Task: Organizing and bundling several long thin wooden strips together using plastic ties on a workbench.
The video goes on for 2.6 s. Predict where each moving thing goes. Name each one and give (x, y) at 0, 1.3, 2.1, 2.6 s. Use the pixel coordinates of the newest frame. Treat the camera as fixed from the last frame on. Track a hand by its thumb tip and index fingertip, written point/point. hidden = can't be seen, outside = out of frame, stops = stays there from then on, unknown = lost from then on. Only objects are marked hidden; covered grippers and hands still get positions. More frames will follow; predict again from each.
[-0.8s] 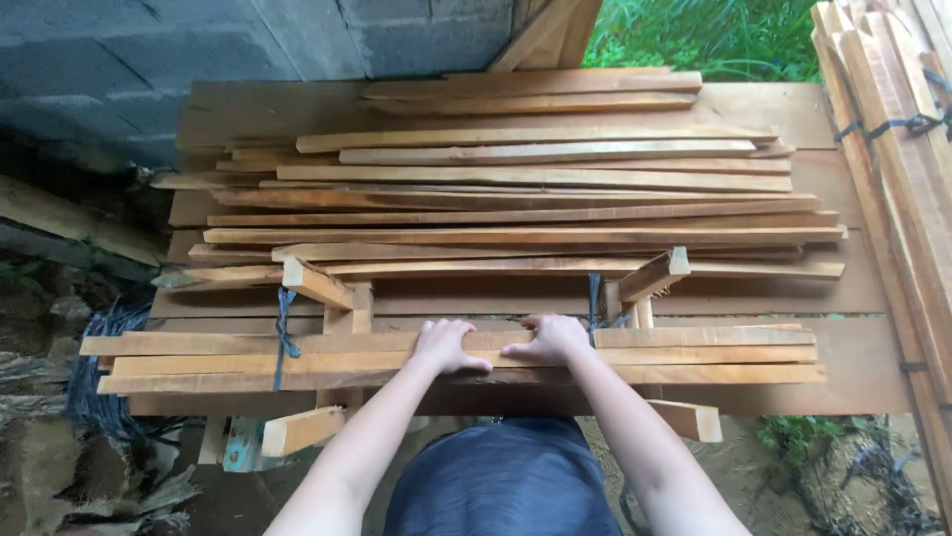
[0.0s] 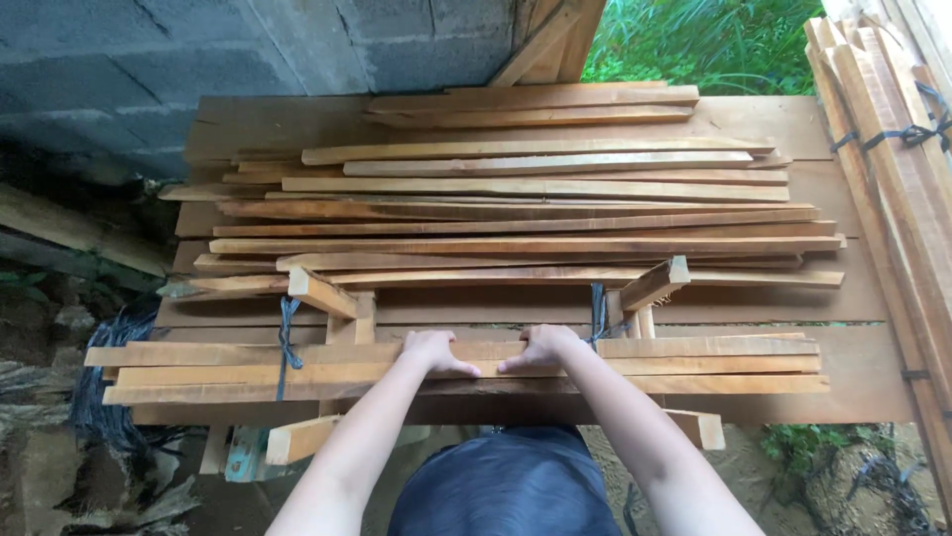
tied bundle of wooden strips: (461, 368) (448, 396) (459, 405) (464, 394)
left hand: (480, 374)/(456, 346) (458, 415)/(449, 368) (543, 394)/(513, 363) (674, 384)/(634, 377)
right hand: (499, 372)/(523, 346) (507, 416)/(522, 370) (565, 406)/(567, 404) (643, 367)/(609, 378)

